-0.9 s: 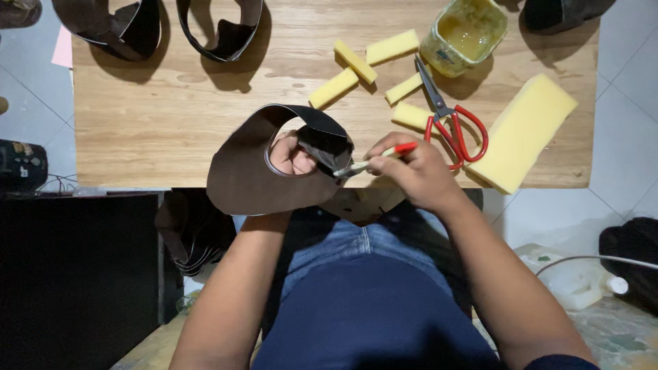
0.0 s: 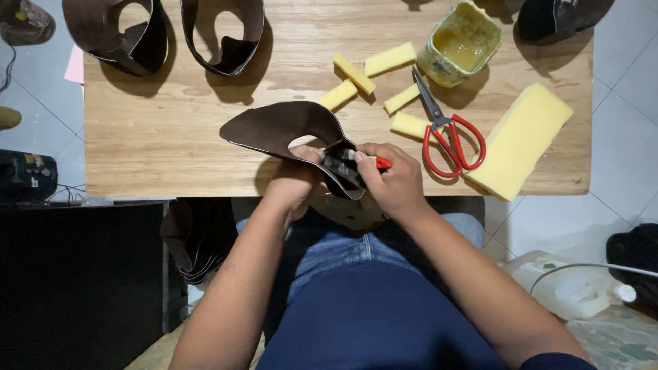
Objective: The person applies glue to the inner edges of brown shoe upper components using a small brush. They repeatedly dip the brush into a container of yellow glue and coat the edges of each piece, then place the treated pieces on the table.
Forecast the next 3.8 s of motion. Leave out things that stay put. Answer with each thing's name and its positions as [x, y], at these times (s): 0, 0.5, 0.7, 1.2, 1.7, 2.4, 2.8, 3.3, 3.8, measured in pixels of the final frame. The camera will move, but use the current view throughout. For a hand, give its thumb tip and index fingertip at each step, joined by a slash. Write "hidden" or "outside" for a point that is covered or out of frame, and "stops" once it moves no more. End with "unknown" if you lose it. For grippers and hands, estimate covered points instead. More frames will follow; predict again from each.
brown leather shoe upper: [296, 139] [294, 153] [293, 156] [289, 132] [278, 135] [297, 152] [304, 136] [302, 118] [302, 116]
small red-handled glue brush: [367, 159] [386, 173] [363, 182] [494, 21] [477, 67] [380, 155] [383, 152] [376, 163] [363, 173]
left hand: [320, 155]/[325, 160] [317, 162]/[321, 166] [322, 162]/[325, 173] [315, 139]/[320, 133] [309, 128]/[317, 132] [338, 158]/[343, 132] [320, 138]/[330, 133] [317, 138]/[320, 145] [319, 136]/[322, 138]
right hand: [358, 157]/[360, 150] [379, 172]/[379, 166] [368, 184]/[367, 180] [488, 21]/[495, 17] [479, 58]/[475, 58] [375, 158]/[377, 155] [378, 157]/[378, 155] [371, 170]/[374, 166] [360, 174]/[360, 169]

